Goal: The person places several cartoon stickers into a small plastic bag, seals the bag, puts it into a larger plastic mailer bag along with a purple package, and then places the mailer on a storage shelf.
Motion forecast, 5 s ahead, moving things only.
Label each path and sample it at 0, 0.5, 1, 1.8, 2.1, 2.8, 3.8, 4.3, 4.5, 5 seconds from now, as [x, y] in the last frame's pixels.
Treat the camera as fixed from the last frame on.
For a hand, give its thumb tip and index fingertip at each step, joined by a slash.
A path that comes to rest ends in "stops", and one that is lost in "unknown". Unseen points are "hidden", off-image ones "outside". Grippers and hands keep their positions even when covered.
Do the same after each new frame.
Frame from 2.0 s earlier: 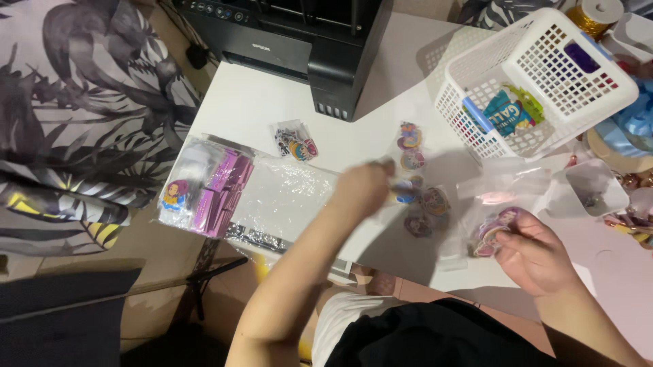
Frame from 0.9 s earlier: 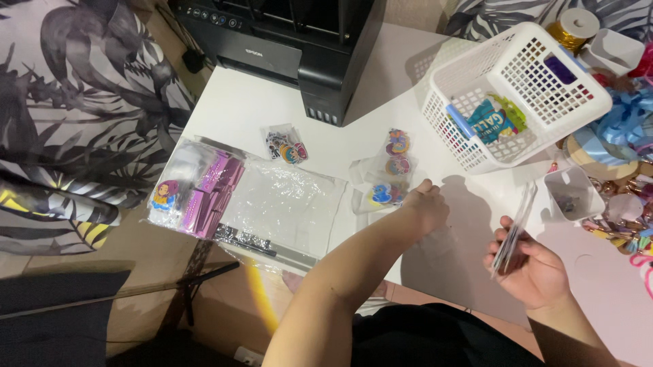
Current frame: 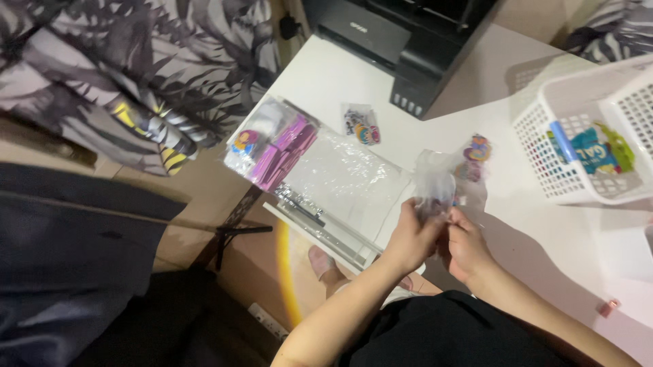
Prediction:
large clear mailer bag with purple package: [316, 173] [316, 173] [316, 173] [316, 173] [316, 173] [315, 180] [311, 175] [296, 172] [293, 170] [326, 171]
stack of small clear sticker bags: [434, 194] [422, 223] [407, 225] [418, 241] [413, 261] [423, 261] [368, 228] [283, 168] [267, 154] [261, 138]
left hand: [434, 218]/[420, 202] [403, 232]/[410, 209] [412, 246]/[397, 212] [426, 243]/[424, 229] [426, 259]/[430, 243] [413, 223]/[409, 216] [341, 213]/[341, 211] [347, 220]/[352, 204] [353, 231]/[363, 213] [265, 129]/[262, 121]
right hand: [434, 220]/[434, 211] [439, 232]/[452, 203] [422, 239]/[417, 229] [421, 229]/[421, 219] [430, 228]/[430, 193] [436, 245]/[426, 228] [375, 210]/[371, 205] [303, 164]/[301, 160] [289, 150]/[285, 144] [283, 138]/[292, 127]

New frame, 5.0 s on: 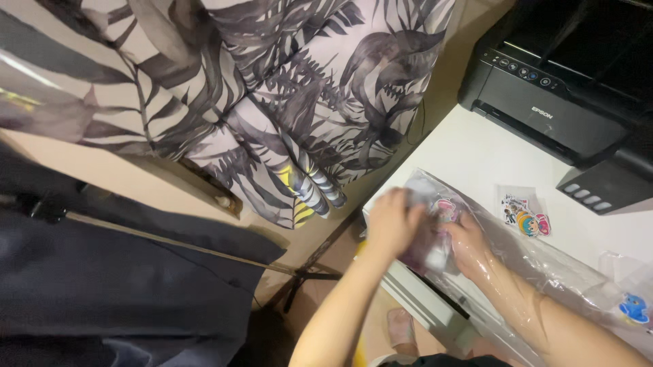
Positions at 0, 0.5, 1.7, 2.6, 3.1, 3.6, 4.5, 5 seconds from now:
large clear mailer bag with purple package: [485, 260] [483, 261] [479, 255] [474, 260] [459, 265] [458, 253] stops
stack of small clear sticker bags: [441, 226] [431, 229] [435, 223] [432, 217] stops
small bag with blue cartoon sticker: [635, 309] [635, 309] [635, 309] [635, 309] [635, 309] [635, 309] [641, 311] outside
left hand: [430, 210]/[418, 197] [409, 217]/[397, 198] [435, 246]/[432, 208] [443, 259]/[447, 221] [438, 264]/[444, 228] [467, 303]/[466, 256] [628, 312]/[628, 295] [637, 311]/[619, 288]
right hand: [439, 218]/[443, 204] [430, 220]/[438, 212] [430, 224]/[436, 226] [419, 259]/[426, 254] [443, 310]/[436, 293] [583, 347]/[572, 337] outside/[651, 366] outside

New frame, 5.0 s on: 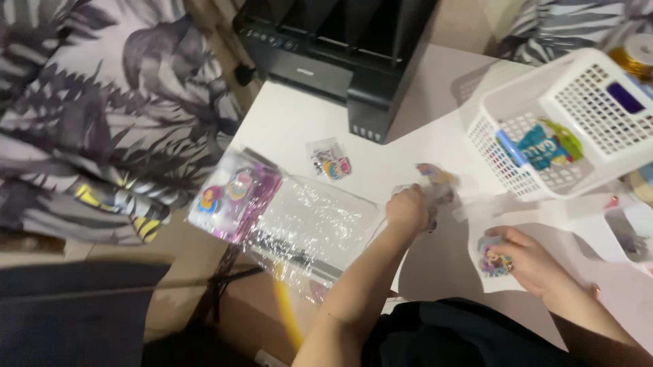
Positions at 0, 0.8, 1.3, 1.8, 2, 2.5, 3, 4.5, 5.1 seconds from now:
small bag with blue cartoon sticker: [429, 229] [452, 260] [452, 260] [452, 260] [452, 260] [452, 260] [452, 260] [502, 257] [485, 254]
small bag with cartoon girl stickers: [495, 255] [487, 221] [505, 224] [489, 235] [474, 236] [508, 221] [463, 217] [512, 259] [493, 257]
left hand: [426, 211]/[415, 197] [417, 175]/[410, 177] [425, 205]/[419, 199] [429, 219]/[431, 212] [465, 233]/[444, 235] [431, 224]/[412, 203] [441, 229]/[440, 214] [501, 263]/[480, 234] [486, 276]/[497, 229]
right hand: [491, 248]/[486, 233] [481, 211]/[475, 199] [508, 212]/[500, 205] [488, 227]/[485, 226] [473, 238]/[469, 240] [511, 211]/[506, 176] [463, 198]/[467, 199] [517, 246]/[522, 243] [503, 247]/[491, 241]

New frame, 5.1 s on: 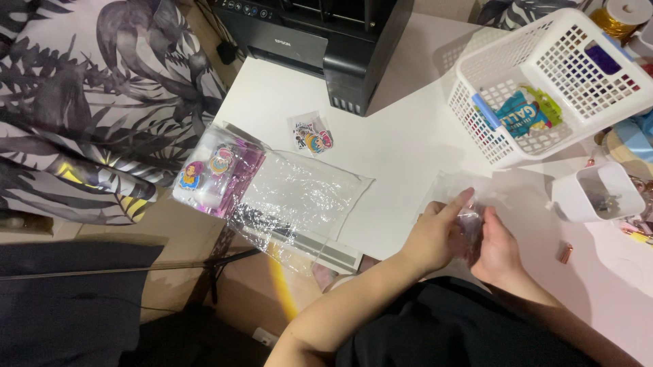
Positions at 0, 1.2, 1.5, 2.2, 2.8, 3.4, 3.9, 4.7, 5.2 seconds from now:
large clear mailer bag with purple package: [267, 196] [267, 196] [267, 196] [267, 196] [267, 196] [267, 196] [267, 196] [266, 193] [240, 191]
small bag with blue cartoon sticker: [461, 219] [457, 225] [437, 214] [419, 219] [396, 210] [415, 214] [417, 200] [371, 248] [280, 203]
small bag with cartoon girl stickers: [466, 219] [461, 227] [439, 216] hidden hidden hidden hidden hidden hidden
left hand: [459, 238]/[471, 193] [437, 215]/[442, 210] [427, 227]/[426, 208] [403, 224]/[408, 209] [390, 224]/[370, 183] [402, 232]/[407, 204] [402, 220]/[395, 205] [289, 249]/[284, 223] [285, 238]/[278, 222]
right hand: [478, 211]/[467, 206] [463, 221]/[468, 211] [436, 215]/[431, 209] [426, 228]/[425, 207] [415, 212]/[408, 205] [423, 222]/[413, 211] [457, 182]/[455, 175] [361, 249]/[352, 243] [267, 203]/[281, 194]

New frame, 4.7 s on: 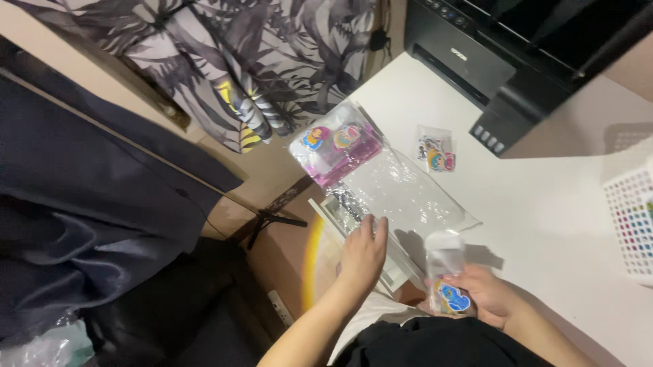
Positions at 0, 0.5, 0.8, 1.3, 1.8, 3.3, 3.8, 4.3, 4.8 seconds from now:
large clear mailer bag with purple package: [375, 183] [361, 170] [361, 165] [363, 156] [403, 166] [413, 202] [416, 211] [410, 205] [394, 203]
small bag with blue cartoon sticker: [449, 283] [372, 194] [357, 176] [336, 161] [342, 169] hidden hidden hidden [352, 192]
small bag with teal, orange and pink stickers: [440, 160] [440, 160] [440, 160] [440, 160] [440, 160] [440, 160] [440, 160] [455, 163] [430, 161]
left hand: [374, 243]/[382, 219] [384, 233]/[386, 216] [393, 235]/[402, 215] [382, 191]/[390, 176] [329, 156]/[332, 155] [375, 207]/[387, 176] [383, 217]/[393, 187] [397, 214]/[398, 186] [436, 242]/[433, 213]
right hand: [444, 280]/[433, 269] [370, 192]/[382, 190] [362, 175]/[359, 174] [360, 156]/[372, 148] [357, 159]/[364, 153] [361, 206]/[360, 208] [482, 139]/[459, 158] [451, 156]/[457, 161] [424, 155]/[447, 151]

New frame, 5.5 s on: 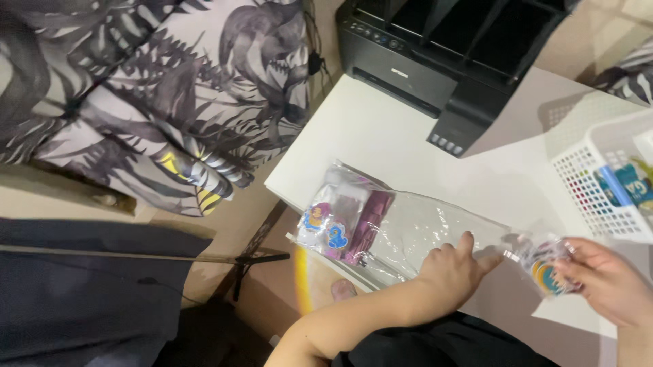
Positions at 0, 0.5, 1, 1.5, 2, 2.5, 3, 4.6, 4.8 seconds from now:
large clear mailer bag with purple package: [398, 236] [402, 226] [392, 235] [390, 239] [396, 247] [415, 243] [407, 248] [421, 218] [419, 228]
small bag with blue cartoon sticker: [339, 233] [339, 233] [339, 233] [339, 233] [339, 233] [339, 233] hidden [379, 222] [379, 236]
small bag with teal, orange and pink stickers: [549, 273] [436, 236] [369, 214] [361, 196] [355, 194] [355, 194] [355, 194] hidden hidden
small bag with black and white stickers: [541, 255] [449, 232] [358, 214] [351, 192] hidden hidden hidden hidden hidden
left hand: [469, 268]/[499, 253] [472, 261]/[472, 247] [476, 271]/[478, 255] [481, 283]/[485, 264] [464, 286]/[482, 260] [336, 227]/[330, 200] [365, 284]/[367, 236] [363, 233]/[377, 235] [360, 252]/[357, 245]
right hand: [556, 264]/[545, 246] [449, 237]/[440, 226] [380, 205]/[367, 200] [376, 197]/[375, 194] [363, 202]/[366, 203] [367, 255]/[367, 260] [360, 250]/[360, 257] [476, 208]/[447, 210] [458, 252]/[444, 240]

